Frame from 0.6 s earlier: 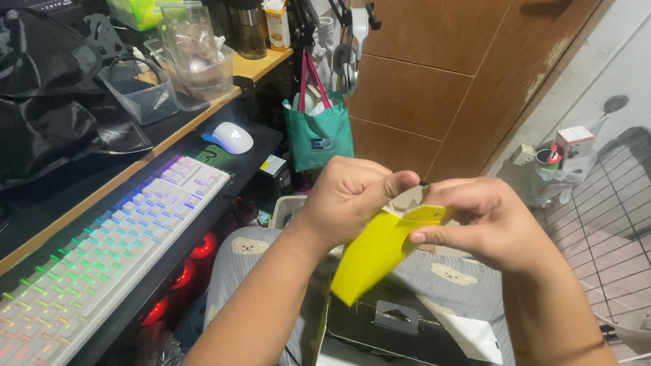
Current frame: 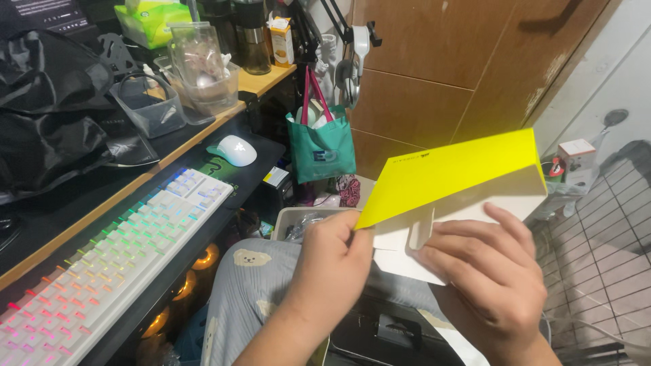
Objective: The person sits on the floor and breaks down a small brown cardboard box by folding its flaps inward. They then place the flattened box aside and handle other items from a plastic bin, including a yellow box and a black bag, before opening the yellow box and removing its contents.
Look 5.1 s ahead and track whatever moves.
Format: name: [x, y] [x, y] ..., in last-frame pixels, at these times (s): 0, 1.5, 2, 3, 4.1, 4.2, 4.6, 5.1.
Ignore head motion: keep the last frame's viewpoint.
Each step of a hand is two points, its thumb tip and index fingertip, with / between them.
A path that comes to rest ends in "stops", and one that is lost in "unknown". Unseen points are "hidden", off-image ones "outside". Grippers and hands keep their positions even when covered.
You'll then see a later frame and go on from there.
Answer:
small yellow cardboard box: [453, 198] [434, 246] [408, 269] [389, 236] [391, 280] [388, 288] [377, 289] [381, 285]
left hand: [369, 226]/[372, 230] [394, 273]/[391, 264] [400, 236]/[399, 235] [337, 198]/[350, 198] [403, 266]/[418, 219] [410, 272]/[418, 228] [384, 275]/[406, 228] [381, 258]/[397, 232]
right hand: [432, 269]/[422, 250] [445, 280]/[433, 268] [437, 256]/[429, 238] [454, 284]/[431, 223] [422, 264]/[403, 235] [415, 269]/[400, 236] [407, 273]/[392, 240] [408, 266]/[396, 242]

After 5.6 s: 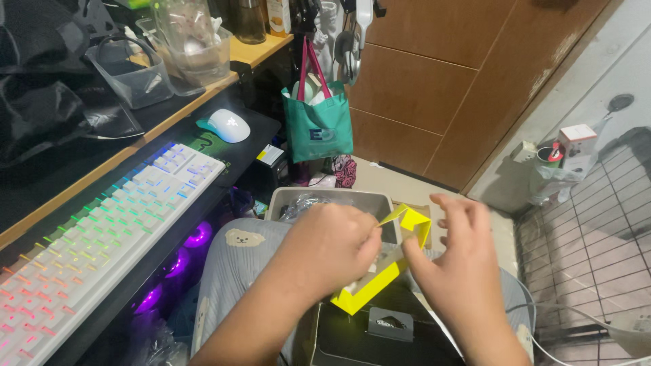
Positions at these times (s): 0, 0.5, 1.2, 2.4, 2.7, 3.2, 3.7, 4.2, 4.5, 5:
small yellow cardboard box: [382, 260] [378, 251] [369, 215] [389, 261] [393, 254] [399, 185] [383, 194] [369, 216] stops
left hand: [376, 234]/[370, 237] [379, 229]/[365, 235] [373, 178]/[361, 185] [400, 224]/[401, 187] [410, 201]/[395, 175] [358, 165]/[390, 181] [364, 210]/[371, 194] [338, 187]/[347, 175] [326, 173]/[336, 165] [346, 177]/[354, 172]
right hand: [412, 243]/[429, 207] [402, 232]/[403, 199] [397, 245]/[381, 230] [443, 210]/[430, 211] [451, 213]/[405, 191] [436, 186]/[420, 199] [425, 195]/[403, 190] [407, 216]/[403, 210] [396, 227]/[392, 215] [429, 200]/[417, 191]

